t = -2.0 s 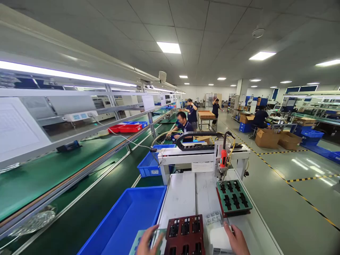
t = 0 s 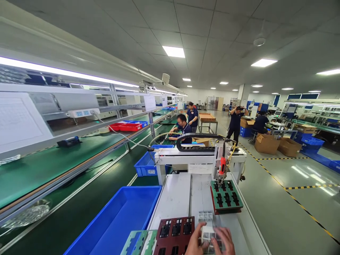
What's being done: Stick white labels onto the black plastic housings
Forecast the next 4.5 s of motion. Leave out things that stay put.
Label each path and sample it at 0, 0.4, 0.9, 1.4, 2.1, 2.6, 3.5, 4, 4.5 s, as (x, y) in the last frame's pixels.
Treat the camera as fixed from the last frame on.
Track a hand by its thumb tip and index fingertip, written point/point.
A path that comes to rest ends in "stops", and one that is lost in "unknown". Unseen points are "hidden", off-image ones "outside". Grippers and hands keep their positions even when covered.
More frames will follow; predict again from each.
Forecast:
sheet of white labels: (210, 239) (212, 240) (212, 245) (211, 245) (209, 243) (209, 243) (209, 242) (206, 248) outside
black plastic housing: (188, 227) (188, 227) (188, 227) (188, 227) (188, 227) (188, 227) (188, 227) (188, 227) (170, 235)
left hand: (212, 245)/(209, 227) (212, 244)/(209, 230) (210, 237)/(213, 238) (211, 235)/(212, 242) (211, 231)/(209, 238) (211, 233)/(208, 241) unknown
right hand: (215, 237)/(216, 227) (221, 235)/(223, 220) (220, 238)/(219, 227) (219, 243)/(216, 232) (219, 236)/(217, 220) (218, 237)/(218, 220) (215, 232)/(217, 216) (189, 228)/(194, 210) (179, 216)/(197, 193)

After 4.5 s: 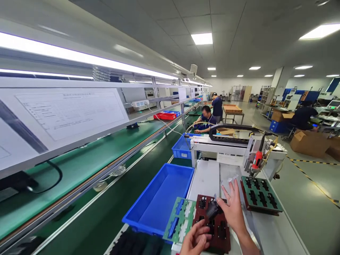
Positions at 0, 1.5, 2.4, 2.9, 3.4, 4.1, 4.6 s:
black plastic housing: (212, 209) (202, 242) (200, 242) (192, 232) hidden hidden (178, 246)
black plastic housing: (211, 205) (211, 205) (211, 205) (211, 205) (207, 204) (194, 239) (191, 237)
small white label: hidden (201, 251) (198, 252) (191, 239) hidden hidden hidden
small white label: hidden (208, 213) (208, 212) (204, 203) (202, 201) (199, 197) (204, 212)
small white label: hidden (221, 201) (222, 206) hidden hidden (210, 188) (208, 193)
small white label: hidden (228, 200) (226, 225) hidden hidden (217, 185) (216, 189)
left hand: (204, 237)/(206, 224) (202, 252)/(203, 226) (200, 253)/(200, 225) (194, 243)/(190, 222) unknown
right hand: (220, 196)/(234, 181) (208, 238)/(227, 207) (206, 246)/(223, 218) (202, 221)/(216, 200) (210, 193)/(224, 180) (205, 211)/(218, 190) (208, 221)/(219, 199)

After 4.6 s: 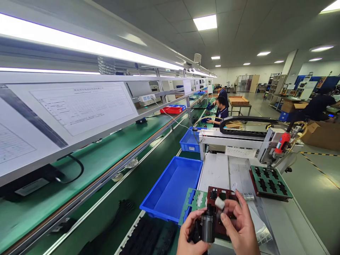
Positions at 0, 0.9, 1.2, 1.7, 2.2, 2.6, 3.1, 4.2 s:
black plastic housing: (208, 225) (209, 221) (208, 220) (210, 217) (201, 211) (201, 219) (216, 234) hidden
black plastic housing: (214, 194) (214, 194) (214, 194) (214, 194) (213, 193) (209, 192) (206, 222) (206, 216)
small white label: (219, 203) (210, 232) (210, 231) (212, 227) (208, 224) (205, 222) (218, 235) hidden
small white label: (223, 185) (218, 194) (218, 193) hidden hidden hidden (209, 178) (208, 226)
small white label: (231, 181) (229, 188) (228, 188) (217, 187) (218, 176) (219, 170) hidden (222, 189)
left hand: (211, 241)/(205, 214) (212, 232)/(207, 214) (211, 232)/(206, 214) (210, 231)/(207, 213) (199, 219)/(199, 202) (196, 212)/(199, 214) (203, 231)/(212, 212) (209, 227)/(203, 206)
right hand: (225, 212)/(233, 191) (215, 223)/(230, 192) (215, 221)/(227, 193) (208, 223)/(220, 191) (211, 191)/(214, 177) (214, 181)/(225, 169) (211, 194)/(219, 176) (212, 215)/(224, 193)

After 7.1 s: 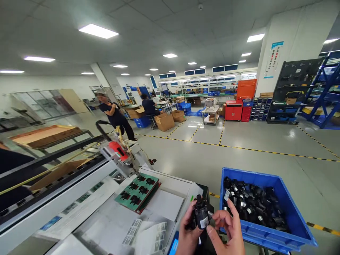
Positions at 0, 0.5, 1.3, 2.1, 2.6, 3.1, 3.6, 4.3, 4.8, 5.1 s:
black plastic housing: (201, 214) (199, 216) (187, 226) (182, 230) (181, 224) (178, 223) (181, 222) (179, 227) (182, 232) (186, 232)
small white label: (204, 222) (201, 233) (191, 243) (186, 242) (184, 238) (183, 234) (182, 233) (181, 239) (181, 244) (187, 244)
small white label: (227, 195) (231, 200) (217, 206) (214, 209) (192, 197) (186, 189) (187, 190) (191, 191) (199, 191) (204, 197)
left hand: (202, 224)/(195, 203) (201, 229)/(193, 208) (191, 240)/(181, 218) (186, 239)/(179, 216) (184, 236)/(176, 215) (179, 238)/(173, 215) (182, 235)/(175, 214) (183, 243)/(176, 217) (181, 252)/(184, 222) (188, 247)/(182, 221)
right hand: (215, 223)/(228, 199) (210, 230)/(230, 205) (199, 238)/(215, 212) (195, 240)/(213, 215) (192, 229)/(193, 205) (181, 225)/(189, 192) (183, 226)/(188, 193) (186, 228)/(191, 195) (189, 232)/(201, 195) (193, 235)/(206, 200)

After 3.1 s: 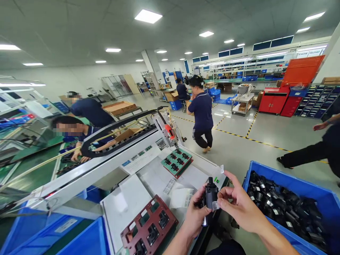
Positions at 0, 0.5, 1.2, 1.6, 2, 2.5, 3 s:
black plastic housing: (211, 195) (213, 195) (213, 198) (215, 203) (218, 204) (221, 207) (226, 206)
small white label: (216, 205) (216, 204) (214, 208) (214, 212) (218, 215) (221, 218) (226, 215)
small white label: (222, 169) (222, 170) (226, 172) (234, 175) (238, 182) (235, 185) (242, 187)
left hand: (212, 206)/(205, 187) (214, 206)/(207, 186) (216, 212)/(209, 189) (215, 218)/(215, 196) (221, 218)/(213, 194) (221, 221)/(214, 196) (227, 217)/(222, 194)
right hand: (218, 198)/(223, 173) (218, 199)/(222, 173) (221, 202)/(226, 176) (223, 206)/(234, 179) (225, 210)/(238, 186) (228, 204)/(234, 190) (234, 206)/(242, 190)

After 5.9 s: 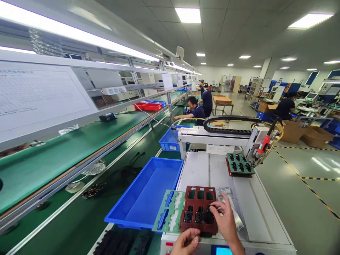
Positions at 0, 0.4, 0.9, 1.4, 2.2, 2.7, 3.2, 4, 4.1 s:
sheet of white labels: (236, 217) (236, 217) (236, 217) (236, 217) (236, 217) (236, 217) (232, 216) (234, 211) (233, 210)
black plastic housing: (208, 216) (201, 226) (202, 225) (204, 225) (213, 229) hidden hidden hidden hidden
small white label: (220, 191) (215, 191) (202, 236) (203, 235) hidden hidden hidden hidden hidden
left hand: (199, 237)/(201, 230) (198, 238)/(206, 227) (203, 241)/(199, 214) (205, 240)/(201, 215) (212, 244)/(214, 224) outside/(244, 239) (232, 234)/(235, 219) (234, 209)/(236, 211) (234, 207)/(236, 211)
right hand: (213, 206)/(218, 193) (211, 209)/(215, 195) (207, 226)/(209, 241) (206, 228)/(209, 241) (210, 237)/(217, 220) unknown

